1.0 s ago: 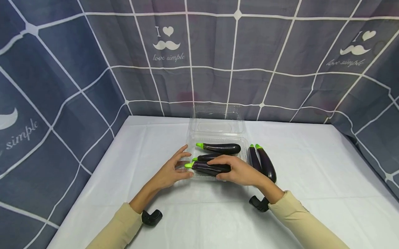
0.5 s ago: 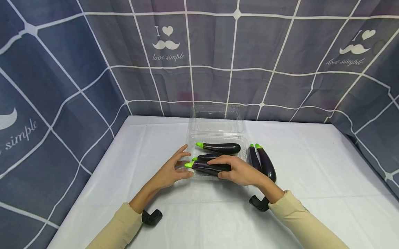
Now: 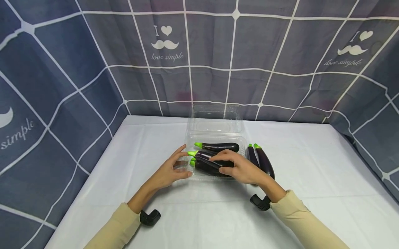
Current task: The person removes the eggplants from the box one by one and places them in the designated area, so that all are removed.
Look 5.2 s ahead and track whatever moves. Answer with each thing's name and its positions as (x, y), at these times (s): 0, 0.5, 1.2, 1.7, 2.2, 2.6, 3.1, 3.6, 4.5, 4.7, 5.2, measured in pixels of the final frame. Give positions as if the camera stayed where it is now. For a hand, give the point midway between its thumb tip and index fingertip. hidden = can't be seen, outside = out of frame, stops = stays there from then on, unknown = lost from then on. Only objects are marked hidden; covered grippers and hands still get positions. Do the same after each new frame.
dark purple eggplant: (213, 158) (224, 157) (233, 159) (246, 161) (262, 161) (273, 161) (281, 163) (281, 165) stops
right hand: (213, 166) (217, 164) (227, 161) (239, 162) (253, 161) (262, 161) (273, 161) (275, 163) stops

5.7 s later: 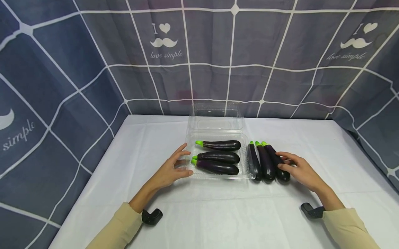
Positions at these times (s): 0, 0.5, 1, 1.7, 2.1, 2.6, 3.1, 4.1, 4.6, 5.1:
dark purple eggplant: (216, 167) (216, 167) (216, 167) (216, 167) (216, 167) (216, 167) (215, 167) (213, 164) (213, 160) (217, 157)
right hand: (278, 159) (280, 158) (280, 155) (249, 153) (229, 158) (216, 164) (211, 167) (211, 165) (212, 161) (215, 157)

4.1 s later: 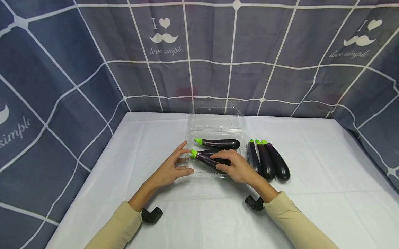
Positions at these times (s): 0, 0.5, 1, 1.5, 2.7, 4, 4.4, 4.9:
dark purple eggplant: (213, 163) (213, 159) (217, 156) (223, 152) (243, 154) (282, 159) (293, 158) (295, 159)
right hand: (211, 163) (212, 159) (215, 156) (219, 152) (237, 153) (278, 156) (287, 155) (292, 155)

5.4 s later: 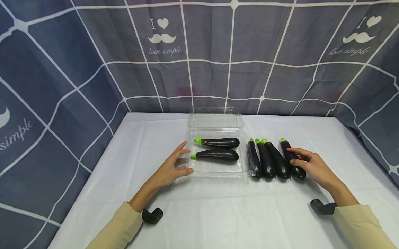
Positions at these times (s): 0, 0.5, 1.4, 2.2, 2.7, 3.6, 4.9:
right hand: (289, 155) (286, 157) (290, 155) (286, 149) (269, 149) (228, 152) (213, 159)

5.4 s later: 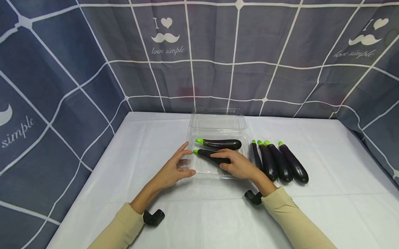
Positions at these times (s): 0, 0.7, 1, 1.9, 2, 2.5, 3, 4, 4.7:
dark purple eggplant: (216, 158) (215, 157) (219, 154) (229, 146) (230, 145) (241, 148) (255, 152) (278, 156) (299, 158)
right hand: (214, 162) (214, 162) (215, 158) (226, 144) (227, 144) (239, 147) (254, 152) (277, 154) (298, 156)

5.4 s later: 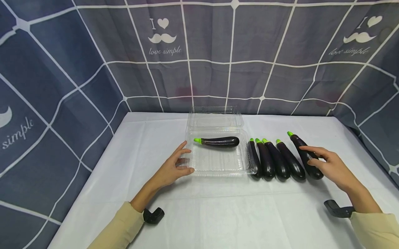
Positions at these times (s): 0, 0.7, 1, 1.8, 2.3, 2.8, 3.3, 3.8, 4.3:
right hand: (305, 154) (303, 156) (301, 158) (305, 158) (304, 159) (306, 157) (310, 152) (300, 148) (278, 146)

